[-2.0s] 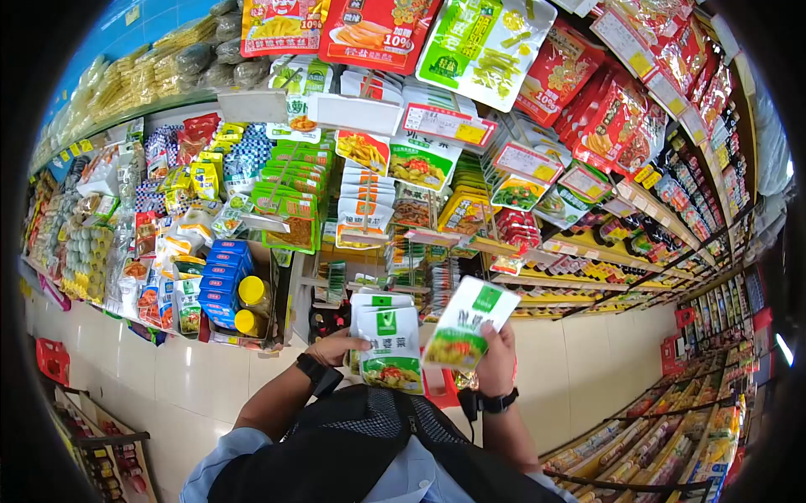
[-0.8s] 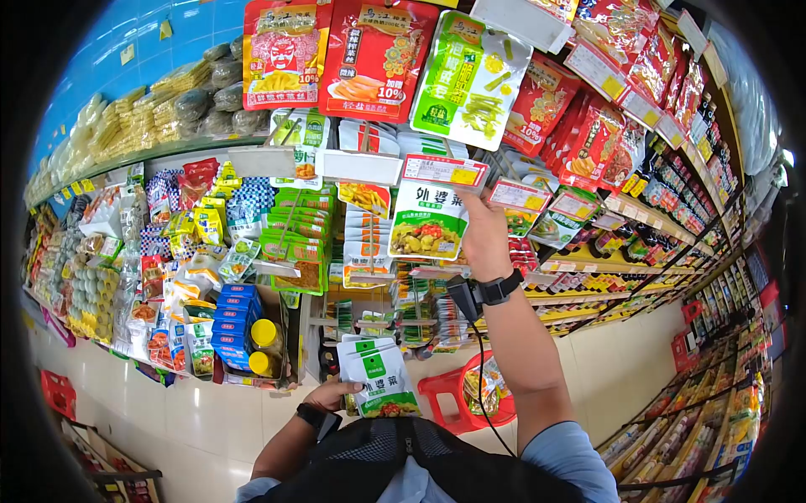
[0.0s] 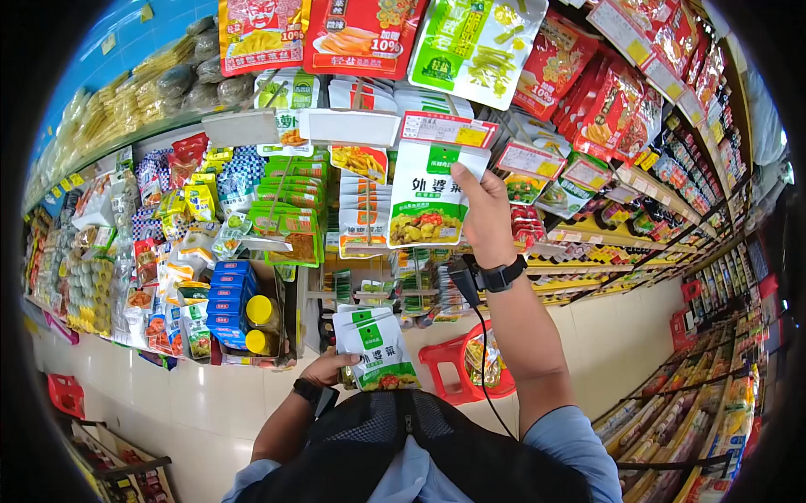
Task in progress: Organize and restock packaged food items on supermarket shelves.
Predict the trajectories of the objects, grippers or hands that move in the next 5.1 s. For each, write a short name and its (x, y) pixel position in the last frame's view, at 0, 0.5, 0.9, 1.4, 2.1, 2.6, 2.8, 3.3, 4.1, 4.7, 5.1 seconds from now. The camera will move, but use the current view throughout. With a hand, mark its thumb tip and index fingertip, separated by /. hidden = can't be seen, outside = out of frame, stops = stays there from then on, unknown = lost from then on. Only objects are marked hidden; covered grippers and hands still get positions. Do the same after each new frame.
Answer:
green and white vegetable pouch: (432, 195) (431, 194) (426, 184) (427, 184) (430, 183) (426, 184) (424, 187) (429, 185) (419, 187) (410, 194) (429, 198)
stack of green and white pouches: (375, 351) (374, 354) (373, 356) (374, 355) (369, 352) (369, 351) (370, 351) (372, 345) (362, 340) (364, 323) (356, 326)
left hand: (357, 359)/(366, 343) (356, 362)/(365, 345) (356, 363)/(365, 347) (355, 363)/(364, 349) (353, 359)/(361, 345) (354, 357)/(360, 344) (354, 356)/(361, 344) (355, 351)/(357, 339) (353, 350)/(349, 334) (355, 331)/(350, 311) (341, 335)/(347, 321)
right hand: (459, 168)/(450, 161) (461, 166)/(451, 160) (461, 153)/(455, 143) (461, 154)/(455, 145) (466, 156)/(460, 146) (461, 153)/(453, 147) (457, 159)/(445, 157) (466, 154)/(459, 149) (468, 166)/(464, 159) (446, 171)/(441, 163) (454, 172)/(448, 175)

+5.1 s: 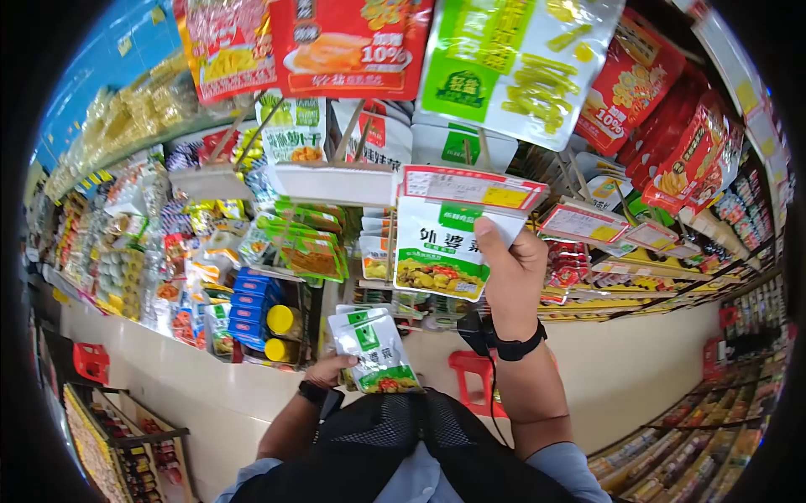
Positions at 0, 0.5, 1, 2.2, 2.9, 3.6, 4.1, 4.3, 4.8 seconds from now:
green and white vegetable pouch: (451, 248) (416, 234) (430, 202) hidden (383, 216) (383, 216) (383, 216) (383, 216) hidden
green and white vegetable pouch: hidden hidden hidden hidden (390, 362) (437, 264) (440, 245) (443, 241) (437, 205)
stack of green and white pouches: (373, 352) (361, 350) (362, 342) (356, 334) (345, 335) (353, 361) (350, 354) stops
left hand: (355, 361)/(364, 344) (341, 360)/(360, 341) (337, 352)/(358, 332) (335, 344)/(351, 327) (349, 345)/(368, 333) (333, 351)/(351, 341) (331, 344)/(349, 335) stops
right hand: (481, 226)/(474, 226) (496, 214)/(495, 215) (506, 211)/(514, 212) (501, 256)/(508, 250) (402, 367)/(411, 345) (480, 237)/(477, 221) (494, 209)/(490, 201) (495, 209)/(492, 202) (479, 277)/(503, 262)

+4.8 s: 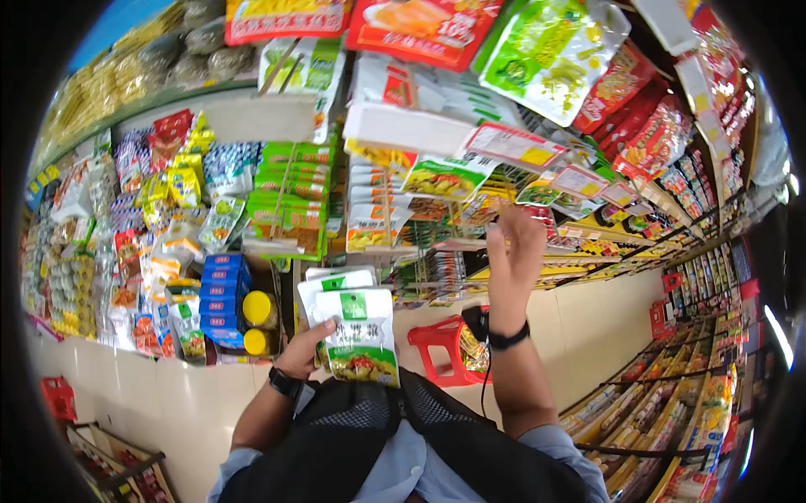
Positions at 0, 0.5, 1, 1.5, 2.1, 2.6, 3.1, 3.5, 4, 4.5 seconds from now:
green and white vegetable pouch: hidden (401, 330) (480, 228) (477, 196) (476, 193) (471, 201) (477, 203) stops
stack of green and white pouches: (351, 329) (352, 306) (360, 323) stops
left hand: (334, 322)/(345, 310) (355, 312)/(365, 304) (345, 322)/(353, 309) (348, 321)/(356, 311) (347, 316)/(358, 310) (345, 317)/(355, 312) (343, 321)/(354, 318) unknown
right hand: (496, 229)/(513, 215) (411, 336)/(414, 321) (516, 209)/(498, 206) (518, 171)/(501, 170) (520, 168)/(505, 170) (508, 176)/(490, 174) (511, 184)/(491, 181) (515, 177)/(492, 173) (520, 170)/(503, 164) (518, 172)/(498, 168)

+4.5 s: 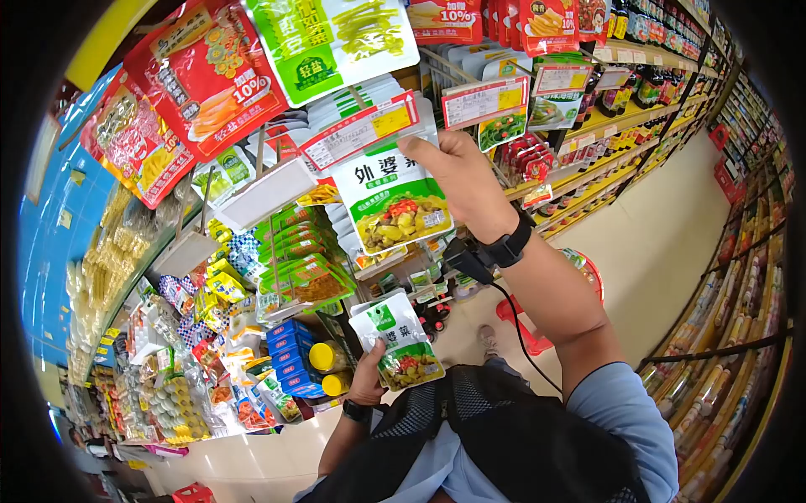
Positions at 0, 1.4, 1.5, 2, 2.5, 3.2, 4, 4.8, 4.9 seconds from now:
green and white vegetable pouch: hidden hidden hidden (423, 277) (401, 211) (393, 196) (396, 187) (410, 182) (414, 180)
stack of green and white pouches: (395, 340) (385, 325) (383, 316) (360, 308) (365, 328) (373, 330) (382, 331) (398, 331) (403, 332)
left hand: (376, 339)/(394, 333) (369, 334)/(374, 315) (373, 328)/(377, 309) (359, 311)/(373, 295) (347, 333)/(367, 322) (358, 335)/(371, 323) (363, 329)/(381, 324) (380, 327)/(384, 318) (384, 328)/(387, 319)
right hand: (406, 142)/(392, 150) (440, 205)/(452, 167) (441, 281)/(441, 235) (437, 282)/(430, 276) (420, 205)/(410, 201) (409, 183)/(398, 180) (408, 164)/(393, 168) (417, 158)/(404, 152) (420, 157)/(407, 155)

